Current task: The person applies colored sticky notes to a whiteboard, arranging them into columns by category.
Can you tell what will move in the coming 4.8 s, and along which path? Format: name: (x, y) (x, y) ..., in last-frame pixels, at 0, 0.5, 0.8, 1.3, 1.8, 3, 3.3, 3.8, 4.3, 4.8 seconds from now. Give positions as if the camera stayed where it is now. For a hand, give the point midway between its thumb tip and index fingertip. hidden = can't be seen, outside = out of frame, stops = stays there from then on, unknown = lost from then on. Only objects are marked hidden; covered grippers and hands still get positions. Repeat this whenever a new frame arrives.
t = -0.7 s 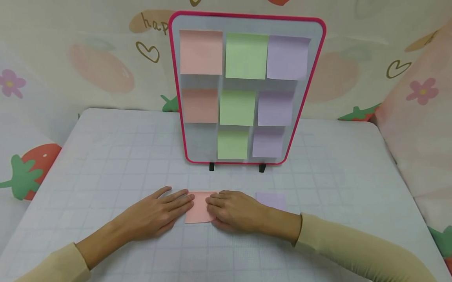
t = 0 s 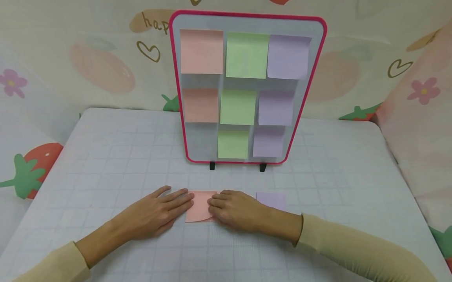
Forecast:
pink sticky note: (201, 206) (200, 203) (198, 198) (200, 184) (202, 170) (199, 142) (200, 141) (201, 144) stops
left hand: (184, 206) (181, 205) (179, 203) (182, 203) (184, 204) (183, 203) (183, 195) (180, 161) (182, 150) (188, 149)
right hand: (213, 207) (213, 202) (213, 196) (213, 183) (211, 173) (209, 148) (211, 148) stops

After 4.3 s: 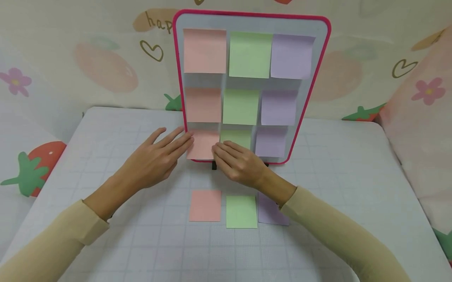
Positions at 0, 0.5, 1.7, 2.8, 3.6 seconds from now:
left hand: (185, 149) (191, 149) (187, 146) (186, 146) (196, 148)
right hand: (214, 151) (214, 151) (206, 158) (213, 149) (212, 149)

